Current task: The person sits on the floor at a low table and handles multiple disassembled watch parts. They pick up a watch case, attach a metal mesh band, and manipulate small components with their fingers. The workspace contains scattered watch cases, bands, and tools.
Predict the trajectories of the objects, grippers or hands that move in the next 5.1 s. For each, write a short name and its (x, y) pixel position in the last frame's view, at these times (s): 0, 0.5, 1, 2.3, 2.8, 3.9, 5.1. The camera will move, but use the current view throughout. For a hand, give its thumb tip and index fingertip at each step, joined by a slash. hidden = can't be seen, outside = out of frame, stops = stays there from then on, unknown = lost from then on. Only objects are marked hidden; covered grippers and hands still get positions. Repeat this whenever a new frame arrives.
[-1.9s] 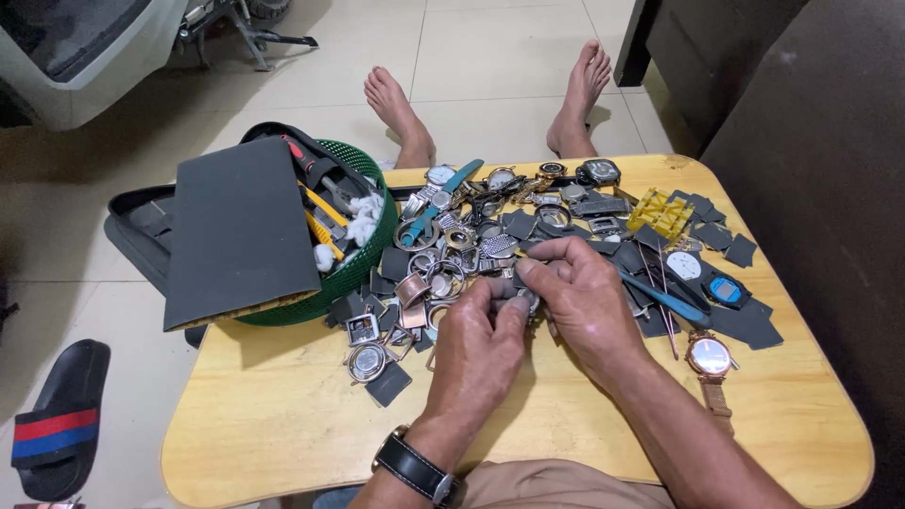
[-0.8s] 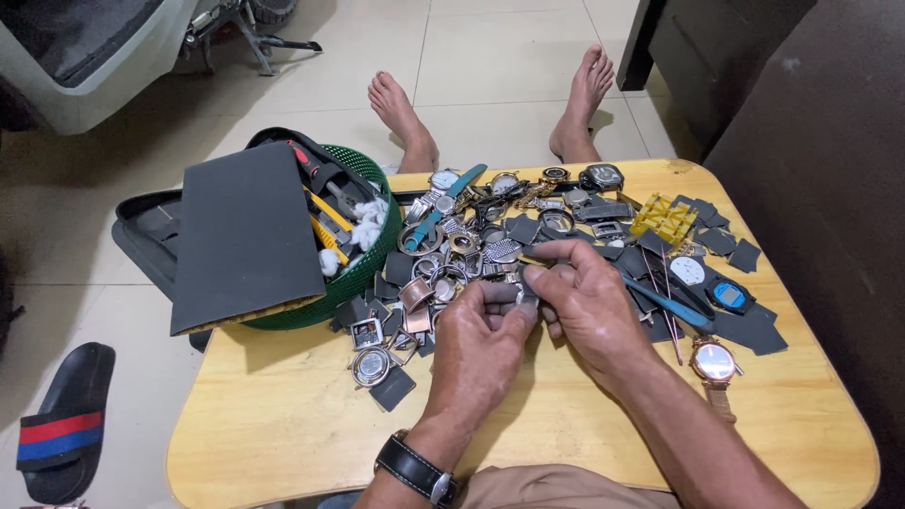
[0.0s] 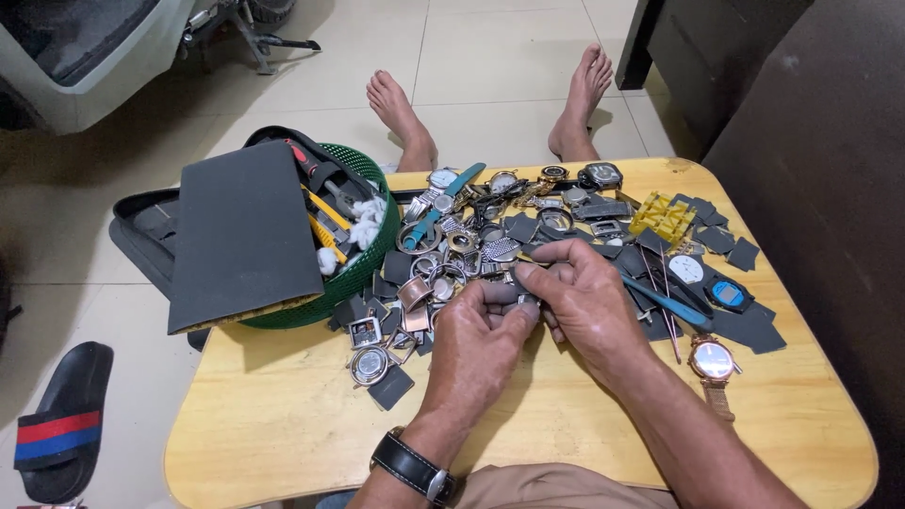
left hand: (532, 315)/(519, 300) (519, 303)/(509, 291) (527, 316)/(522, 300) (523, 308)/(526, 299) (511, 299)/(519, 292) (508, 297)/(525, 299) (519, 305)/(533, 318)

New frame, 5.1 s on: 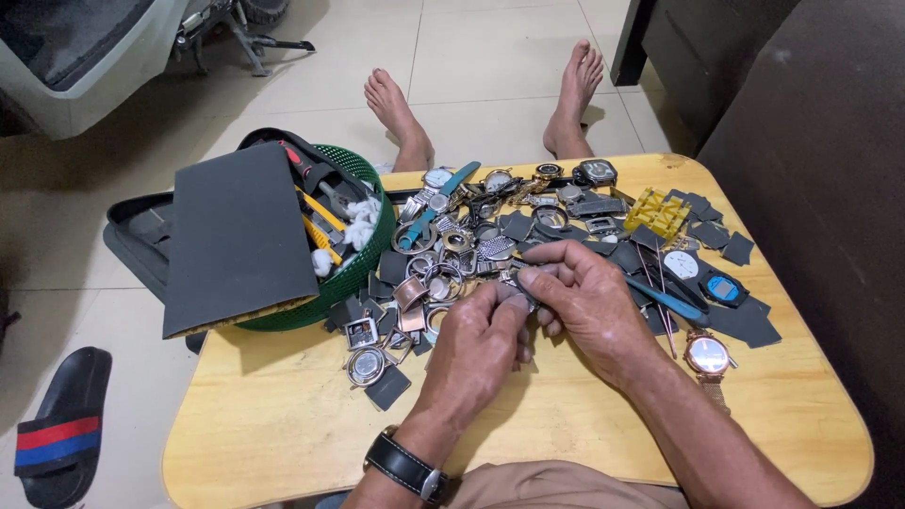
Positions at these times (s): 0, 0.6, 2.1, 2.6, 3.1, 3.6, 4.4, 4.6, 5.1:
left hand: (516, 303)/(530, 316) (512, 288)/(528, 297) (510, 292)/(525, 303) (519, 296)/(535, 308) (509, 303)/(518, 307) (518, 293)/(532, 304) (526, 292)/(539, 305) (512, 293)/(529, 300) (505, 284)/(528, 300)
right hand: (525, 276)/(529, 258) (531, 266)/(532, 249) (523, 274)/(531, 251) (535, 260)/(541, 249) (521, 277)/(532, 256) (538, 278)/(531, 247) (535, 261)/(542, 244) (529, 269)/(537, 247) (526, 273)/(520, 249)

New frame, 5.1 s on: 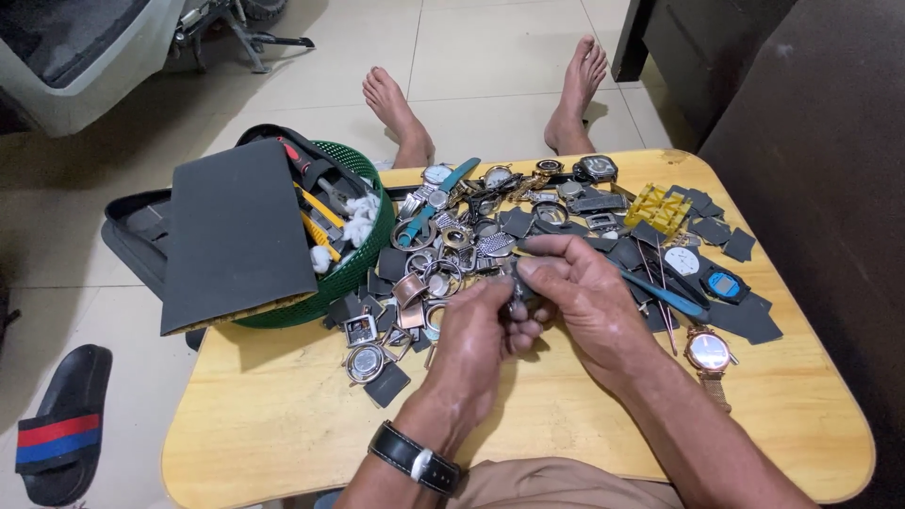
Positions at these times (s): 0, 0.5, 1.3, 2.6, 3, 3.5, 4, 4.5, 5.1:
small silver watch case: (518, 294) (523, 295) (520, 288) (538, 285) (517, 277) (518, 278) (517, 279) (519, 284) (515, 287)
small dark sandpaper piece: (523, 281) (528, 276) (523, 277) (548, 293) (531, 297) (535, 285) (531, 281) stops
left hand: (506, 282)/(529, 297) (515, 285)/(536, 299) (503, 279)/(516, 303) (532, 290)/(534, 280) (515, 287)/(525, 285) (523, 298)/(518, 283) (519, 295)/(516, 280) (525, 296)/(522, 285) (521, 299)/(520, 291)
right hand: (527, 270)/(522, 246) (531, 265)/(530, 250) (524, 264)/(516, 260) (550, 278)/(531, 251) (534, 285)/(525, 257) (537, 271)/(534, 254) (533, 267)/(530, 255) (531, 268)/(528, 257) (528, 275)/(523, 268)

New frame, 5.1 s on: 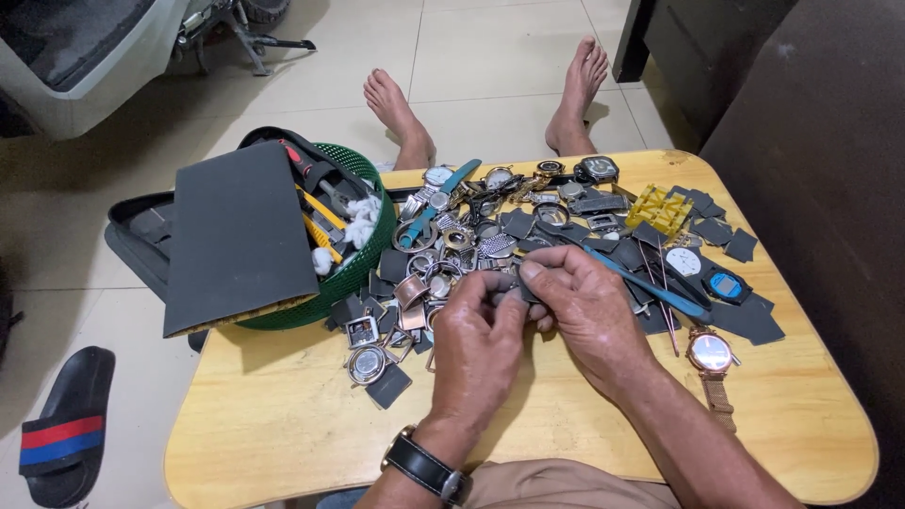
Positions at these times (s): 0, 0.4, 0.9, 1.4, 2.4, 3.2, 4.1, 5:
left hand: (521, 300)/(520, 291) (484, 274)/(496, 274) (512, 288)/(518, 287) (519, 301)/(517, 287) (517, 296)/(522, 295) (496, 286)/(505, 284) (512, 295)/(521, 297) (519, 305)/(521, 302)
right hand: (528, 275)/(523, 268) (527, 266)/(517, 258) (533, 269)/(534, 247) (531, 271)/(533, 260) (534, 271)/(537, 256) (529, 270)/(538, 247) (543, 260)/(551, 247) (539, 279)/(537, 249)

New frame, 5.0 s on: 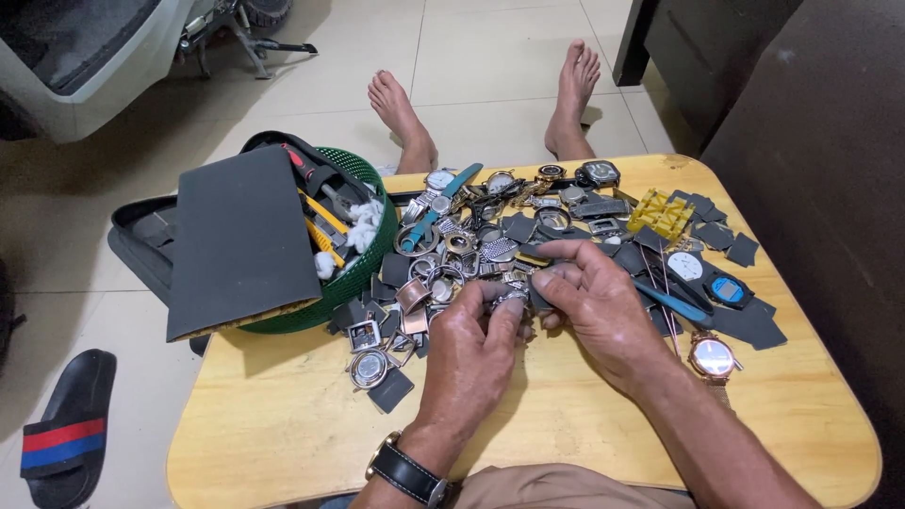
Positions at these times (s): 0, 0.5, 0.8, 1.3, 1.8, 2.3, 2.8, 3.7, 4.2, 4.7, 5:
left hand: (518, 309)/(520, 306) (518, 304)/(522, 299) (510, 297)/(515, 296) (513, 295)/(521, 297) (506, 295)/(516, 297) (512, 295)/(526, 304) (507, 293)/(519, 300) (498, 289)/(514, 298) (509, 294)/(523, 302) stops
right hand: (538, 283)/(536, 253) (537, 279)/(539, 258) (533, 276)/(538, 257) (539, 272)/(545, 250) (528, 281)/(527, 268) (536, 270)/(541, 259) (528, 277)/(524, 271) (520, 280)/(526, 268) (527, 268)/(538, 254) stops

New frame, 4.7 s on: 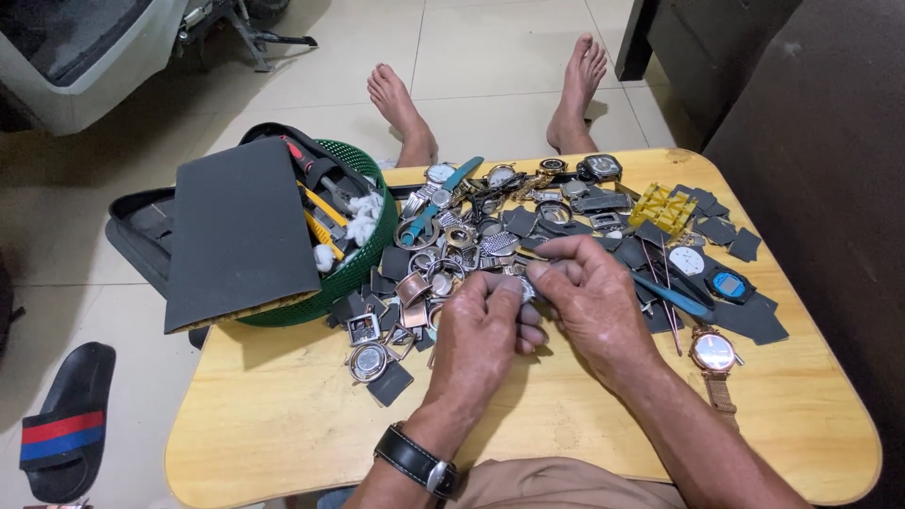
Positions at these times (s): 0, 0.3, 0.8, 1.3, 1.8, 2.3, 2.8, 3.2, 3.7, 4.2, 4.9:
left hand: (509, 286)/(521, 296) (509, 287)/(522, 294) (509, 285)/(520, 293) (517, 287)/(528, 296) (504, 281)/(515, 287) (512, 286)/(521, 286) (517, 292)/(524, 288) (513, 290)/(522, 286) (519, 293)/(527, 291) (530, 306)/(535, 304) (513, 289)/(522, 289)

